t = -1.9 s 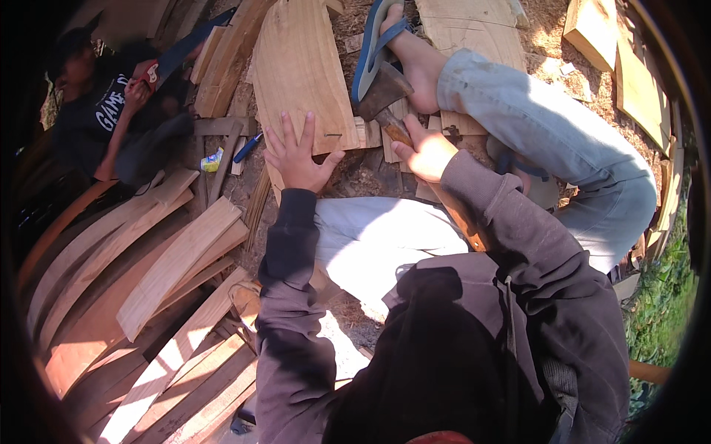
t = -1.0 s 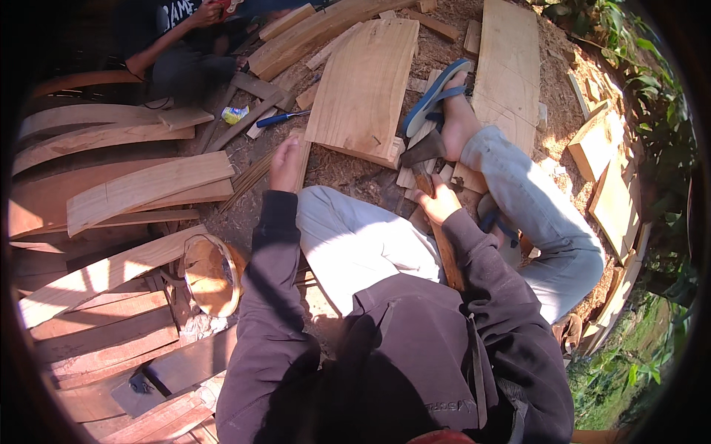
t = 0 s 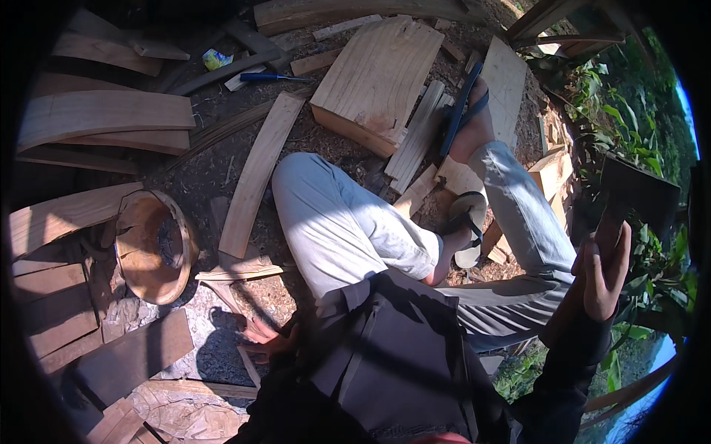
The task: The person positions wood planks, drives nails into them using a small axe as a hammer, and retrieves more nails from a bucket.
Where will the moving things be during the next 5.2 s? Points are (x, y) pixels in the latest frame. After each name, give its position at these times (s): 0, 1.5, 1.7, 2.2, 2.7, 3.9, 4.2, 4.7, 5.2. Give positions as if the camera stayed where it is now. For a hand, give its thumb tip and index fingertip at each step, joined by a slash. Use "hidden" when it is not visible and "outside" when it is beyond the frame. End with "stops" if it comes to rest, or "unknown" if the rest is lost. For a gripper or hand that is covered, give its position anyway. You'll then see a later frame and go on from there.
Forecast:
small axe with wooden handle: (609, 233) (335, 72) (334, 74) (329, 67) (332, 65) (406, 29) (458, 13) (416, 40) (371, 28)
wide curved wooden plank: (380, 75) (380, 75) (380, 75) (379, 89) (378, 89) (387, 91) (378, 84) (378, 76) (367, 77)
left hand: (292, 318)/(259, 322) (302, 330)/(255, 330) (291, 323)/(266, 337) (369, 145)/(370, 144) (371, 151)/(378, 137) (395, 126)/(386, 153) (395, 132)/(373, 145) (368, 141)/(356, 163) (368, 140)/(360, 161)
right hand: (593, 245)/(614, 209) (357, 81)/(325, 74) (355, 77)/(323, 74) (335, 72)/(326, 77) (341, 69)/(330, 76) (403, 29)/(387, 45) (462, 20)/(444, 18) (418, 46)/(410, 47) (381, 38)/(375, 32)

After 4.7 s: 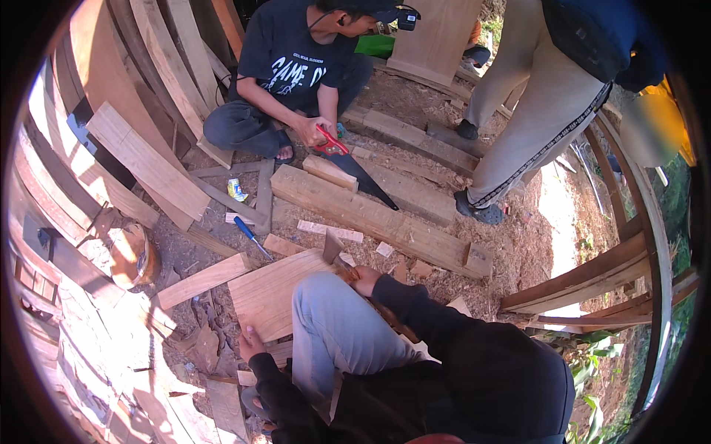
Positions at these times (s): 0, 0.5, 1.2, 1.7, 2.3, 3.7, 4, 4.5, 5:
small axe with wooden handle: (351, 275) (325, 244) (255, 220) (254, 226) (249, 234) (266, 243) (257, 241) (275, 340) (281, 342)
wide curved wooden plank: (278, 293) (272, 289) (243, 288) (242, 289) (241, 292) (245, 285) (242, 292) (237, 278) (232, 283)
left hand: (249, 327)/(242, 331) (245, 326)/(243, 333) (269, 327)/(239, 340) (280, 327)/(251, 339) (272, 329)/(248, 341) (220, 301)/(211, 298) (224, 297)/(208, 288) (230, 294)/(221, 280) (229, 294)/(220, 279)
right hand: (343, 283)/(345, 278) (323, 258)/(331, 247) (260, 226)/(259, 219) (261, 233)/(255, 221) (257, 239)/(250, 222) (270, 245)/(264, 228) (262, 242)/(257, 227) (268, 347)/(282, 344) (284, 355)/(287, 338)

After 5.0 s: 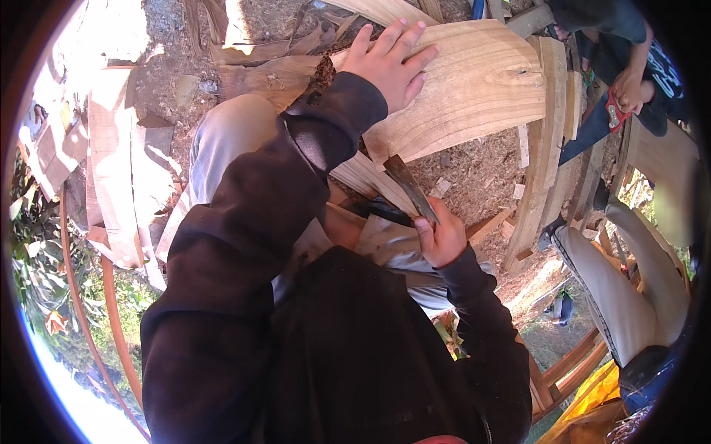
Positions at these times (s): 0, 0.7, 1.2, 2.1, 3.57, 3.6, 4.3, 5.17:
small axe with wooden handle: (420, 200) (504, 273) (431, 208) (503, 239) (449, 202) (480, 214) (408, 202) (434, 191)
wide curved wooden plank: (461, 87) (454, 90) (458, 90) (451, 90) (445, 86) (445, 86) (447, 84) (432, 97)
left hand: (421, 74)/(436, 47) (422, 76)/(430, 43) (426, 75)/(435, 41) (415, 63)/(427, 30) (414, 65)/(423, 33) (410, 62)/(419, 30) (419, 61)/(427, 28) (403, 53)/(414, 27)
right hand: (412, 223)/(427, 200) (472, 281)/(469, 230) (420, 228)/(429, 214) (485, 260)/(473, 224) (443, 230)/(443, 216) (459, 237)/(455, 216) (393, 219)/(404, 211) (453, 166)/(444, 168)

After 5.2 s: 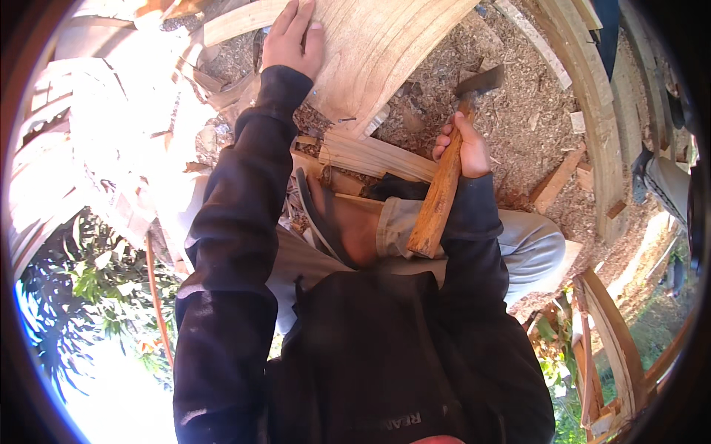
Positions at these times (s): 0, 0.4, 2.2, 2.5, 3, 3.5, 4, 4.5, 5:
small axe with wooden handle: (453, 150) (436, 145) (435, 131) stops
wide curved wooden plank: (372, 47) (355, 40) outside outside outside outside outside outside outside
thick wooden support block: hidden hidden (282, 65) (282, 65) (291, 57) (311, 53) (288, 59) (298, 66) (346, 86)
left hand: (316, 28)/(311, 2) (236, 129)/(239, 123) (216, 22)/(239, 25) (232, 11)/(257, 18) (251, 12)/(272, 20) (261, 15)/(283, 21) (233, 24)/(257, 29) (238, 35)/(262, 41) (292, 61)/(310, 65)
right hand: (459, 110)/(453, 118) (443, 114)/(434, 115) (394, 130)/(440, 102) (317, 117)/(355, 63) (283, 74)/(320, 24) (297, 69)/(333, 22) (281, 79)/(315, 27) (288, 86)/(321, 37) (328, 104)/(360, 67)

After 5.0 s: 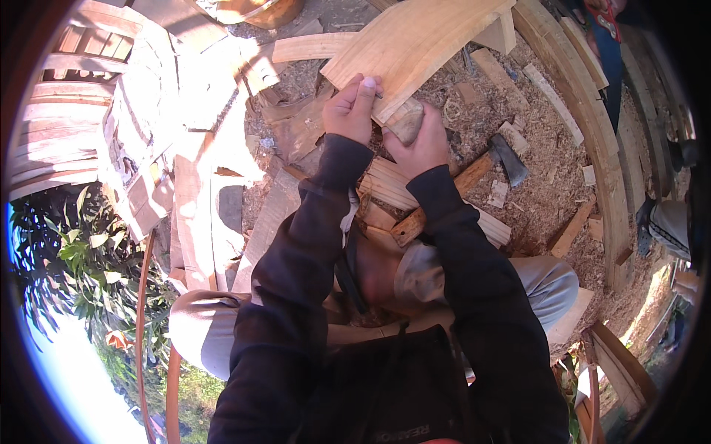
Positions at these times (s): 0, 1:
wide curved wooden plank: (417, 42) (427, 69)
thick wooden support block: (404, 119) (413, 148)
left hand: (369, 81)/(381, 90) (397, 171)/(430, 170)
right hand: (387, 131)/(420, 104) (435, 162)/(437, 141)

